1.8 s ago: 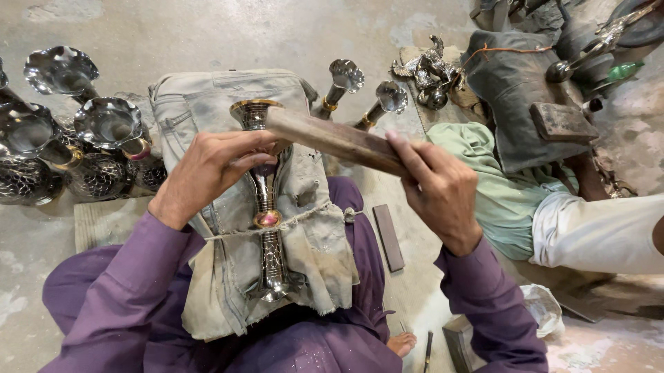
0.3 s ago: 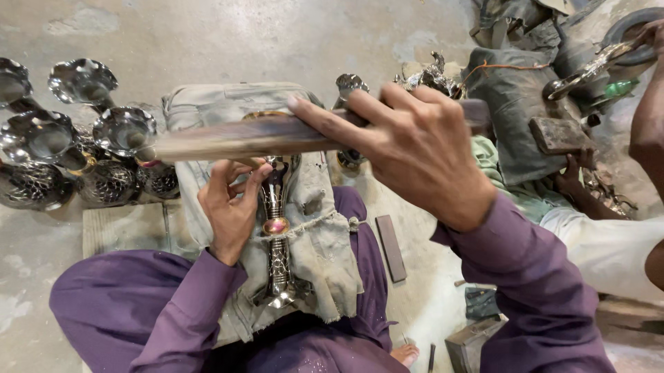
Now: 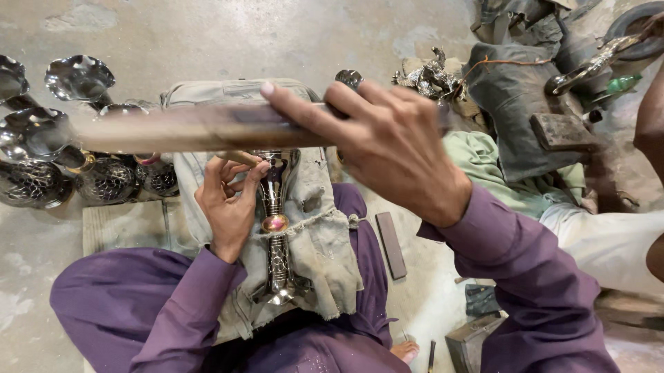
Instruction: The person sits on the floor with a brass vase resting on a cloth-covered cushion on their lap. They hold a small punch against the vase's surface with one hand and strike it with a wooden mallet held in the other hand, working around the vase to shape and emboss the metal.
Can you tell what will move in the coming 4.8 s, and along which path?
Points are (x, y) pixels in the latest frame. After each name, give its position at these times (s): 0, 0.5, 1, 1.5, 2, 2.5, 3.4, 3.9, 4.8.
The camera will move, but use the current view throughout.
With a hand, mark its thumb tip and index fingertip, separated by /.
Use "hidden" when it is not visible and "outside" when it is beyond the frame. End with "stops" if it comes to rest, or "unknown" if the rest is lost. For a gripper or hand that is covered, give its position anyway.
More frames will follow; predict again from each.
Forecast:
flat wooden mallet stick: (272, 125) (274, 118) (369, 133) (281, 107) (294, 105) (325, 113) (374, 147) (370, 169) (397, 161)
small punch with wooden handle: (247, 159) (253, 159) (248, 153) (251, 153) (258, 148) (275, 147) (327, 165) (331, 178) (309, 173)
left hand: (262, 166)/(241, 151) (266, 167)/(248, 146) (267, 160)/(241, 143) (270, 161)/(245, 145) (274, 158)/(252, 139) (283, 161)/(272, 133) (318, 182)/(331, 151) (317, 192)/(335, 165) (300, 189)/(310, 161)
right hand: (326, 110)/(268, 88) (337, 134)/(310, 86) (397, 130)/(355, 107) (337, 105)/(311, 72) (367, 128)/(338, 74) (380, 138)/(372, 94) (406, 173)/(410, 146) (396, 195)/(401, 176) (375, 217)/(380, 202)

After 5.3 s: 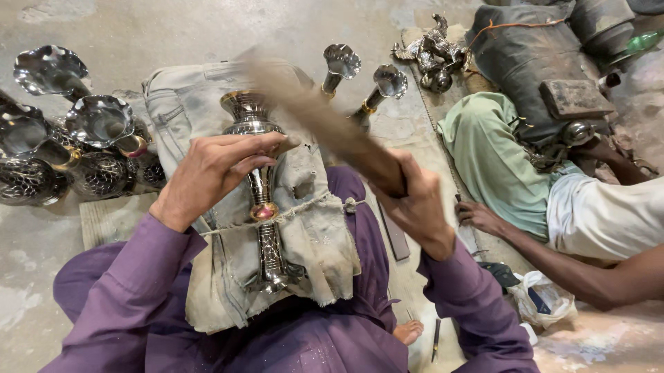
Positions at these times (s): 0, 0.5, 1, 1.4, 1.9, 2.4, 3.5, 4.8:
flat wooden mallet stick: (342, 138) (349, 111) (300, 101) (260, 90) (213, 76) (329, 107) (283, 129) (351, 109)
small punch with wooden handle: (278, 149) (279, 141) (256, 134) (241, 141) (245, 146) (245, 137) (244, 154) (297, 130)
left hand: (271, 165)/(279, 138) (274, 157)/(281, 124) (255, 149)/(252, 114) (254, 152)/(232, 128) (259, 154)/(233, 132) (257, 149)/(232, 119) (253, 155)/(240, 134) (281, 144)/(304, 113)
right hand: (372, 180)/(385, 151) (368, 165)/(383, 139) (380, 133)/(353, 77) (334, 125)/(304, 68) (319, 118)/(276, 50) (374, 114)/(342, 82) (355, 122)/(320, 95) (382, 169)/(386, 131)

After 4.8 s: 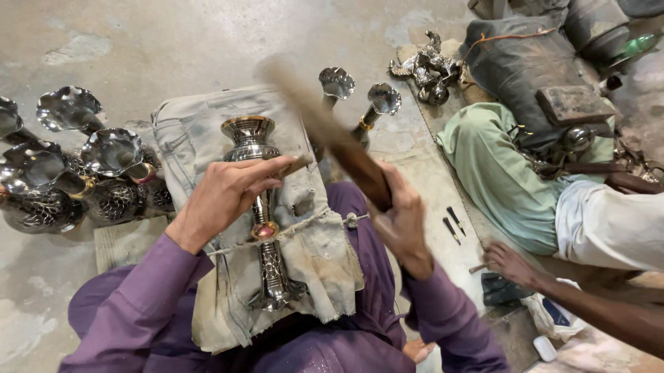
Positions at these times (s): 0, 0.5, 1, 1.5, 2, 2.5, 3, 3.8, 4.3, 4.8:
flat wooden mallet stick: (340, 145) (378, 187) (371, 176) (257, 289) (314, 254) (399, 192) (369, 204) (375, 217) (357, 196) (352, 183)
small punch with wooden handle: (288, 169) (302, 173) (272, 210) (248, 241) (217, 192) (296, 160) (307, 187) (307, 190) (298, 176) (287, 169)
left hand: (274, 183)/(294, 154) (280, 180)/(311, 160) (276, 168)/(301, 149) (283, 261)/(261, 238) (230, 217)/(212, 183) (282, 175)/(304, 153) (289, 193)/(319, 174) (284, 190)/(316, 177) (279, 182)/(305, 167) (271, 179)/(291, 157)
right hand: (373, 199)/(374, 164) (367, 214)/(378, 197) (357, 214)/(367, 207) (312, 307)/(311, 279) (320, 294)/(328, 274) (356, 230)/(365, 217) (347, 210)/(360, 212) (356, 210)/(361, 212) (359, 211)/(364, 197) (369, 203)/(370, 185)

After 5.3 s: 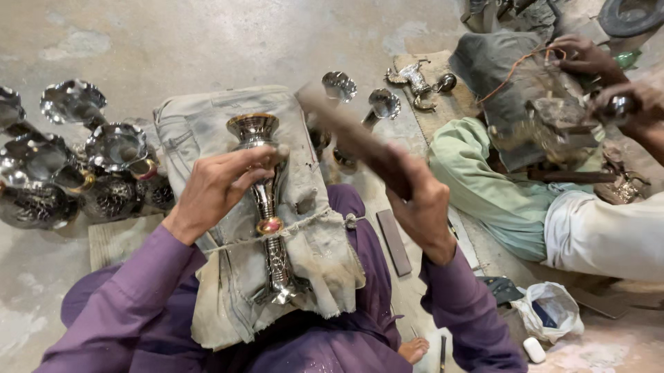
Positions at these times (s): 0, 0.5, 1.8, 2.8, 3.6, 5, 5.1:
flat wooden mallet stick: (366, 148) (337, 150) (338, 139) (389, 186) (366, 207) (377, 199) (393, 201)
small punch with wooden handle: (272, 160) (251, 167) (250, 158) (303, 169) (310, 187) (328, 179) (328, 178)
left hand: (266, 174)/(271, 146) (254, 171)/(254, 152) (256, 170)/(245, 142) (291, 182)/(307, 156) (279, 179)/(315, 178) (307, 181)/(330, 170) (307, 173)/(335, 166)
right hand: (391, 178)/(396, 142) (372, 146)/(348, 118) (382, 138)/(353, 118) (386, 208)/(387, 187) (377, 225)/(381, 211) (356, 207)/(363, 208) (358, 208)/(363, 210)

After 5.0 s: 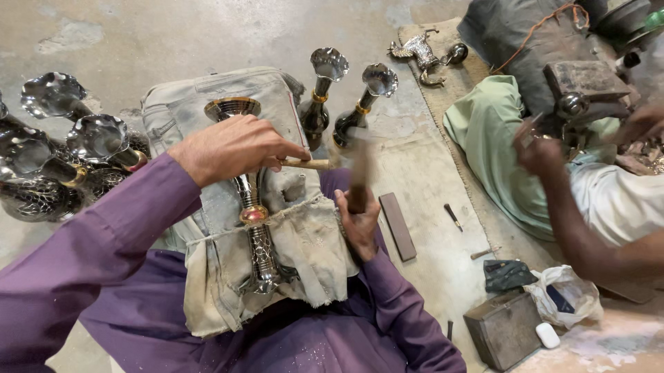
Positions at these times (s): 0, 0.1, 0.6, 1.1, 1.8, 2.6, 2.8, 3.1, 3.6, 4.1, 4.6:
flat wooden mallet stick: (359, 181) (375, 182) (361, 177) (360, 168) (323, 141) (314, 125) (355, 85) (324, 129) (352, 150) (386, 154) (368, 179)
small punch with wooden handle: (301, 163) (300, 162) (300, 158) (293, 150) (247, 139) (259, 141) (262, 140) (262, 144) (285, 147) (290, 153) (300, 163)
left hand: (279, 164)/(304, 153) (278, 157)/(308, 149) (276, 165)/(302, 147) (271, 158)/(292, 139) (254, 153)/(240, 124) (260, 158)/(253, 129) (258, 156)/(255, 127) (262, 158)/(259, 132) (273, 163)/(284, 135) (273, 167)/(289, 140) (275, 167)/(303, 154)
right hand: (338, 190)/(345, 191) (340, 190)/(345, 193) (339, 192)/(347, 189) (349, 187)/(360, 170) (356, 167)/(344, 130) (356, 137)/(344, 112) (356, 146)/(358, 111) (363, 152)/(353, 122) (360, 174)/(360, 145) (357, 183)/(368, 166) (352, 189)/(363, 179)

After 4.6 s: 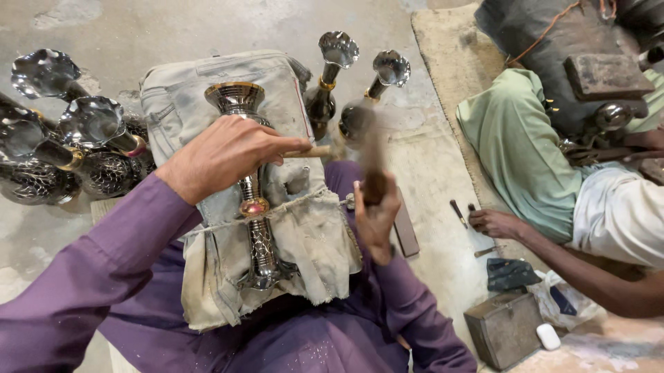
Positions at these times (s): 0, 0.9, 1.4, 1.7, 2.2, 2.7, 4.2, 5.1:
flat wooden mallet stick: (373, 171) (373, 207) (390, 188) (313, 223) (253, 245) (267, 271) (354, 112) (371, 72)
small punch with wooden handle: (303, 152) hidden hidden (74, 305) (226, 256) (243, 268) (246, 84) (265, 86)
left hand: (276, 156)/(306, 142) (249, 308)/(261, 305) (151, 323)/(158, 310) (123, 298)/(111, 286) (225, 270)/(229, 257) (244, 265)/(251, 260) (250, 109)/(243, 62) (258, 113)/(264, 69)
right hand: (357, 181)/(368, 171) (356, 236)/(360, 217) (370, 223)/(377, 212) (331, 268)/(319, 237) (300, 269)/(287, 239) (290, 267)/(285, 256) (358, 159)/(363, 124) (381, 113)/(384, 62)

